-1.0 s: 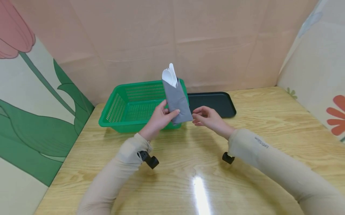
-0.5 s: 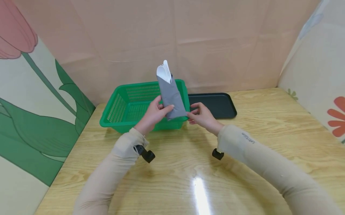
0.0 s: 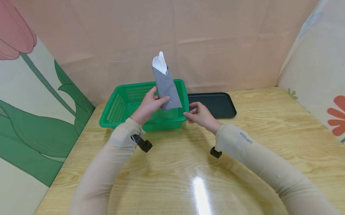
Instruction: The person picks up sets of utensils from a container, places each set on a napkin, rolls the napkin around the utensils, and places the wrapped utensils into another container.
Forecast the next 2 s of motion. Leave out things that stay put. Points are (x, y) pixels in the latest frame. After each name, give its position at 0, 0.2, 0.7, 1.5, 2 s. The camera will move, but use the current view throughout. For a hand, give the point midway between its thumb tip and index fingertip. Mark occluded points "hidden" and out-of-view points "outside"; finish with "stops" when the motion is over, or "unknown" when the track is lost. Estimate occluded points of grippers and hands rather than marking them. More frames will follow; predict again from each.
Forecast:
white utensils wrapped in gray napkin: (165, 85) (165, 83) (162, 80) (162, 77) (164, 77)
left hand: (173, 91) (172, 89) (170, 86) (169, 83) (171, 82)

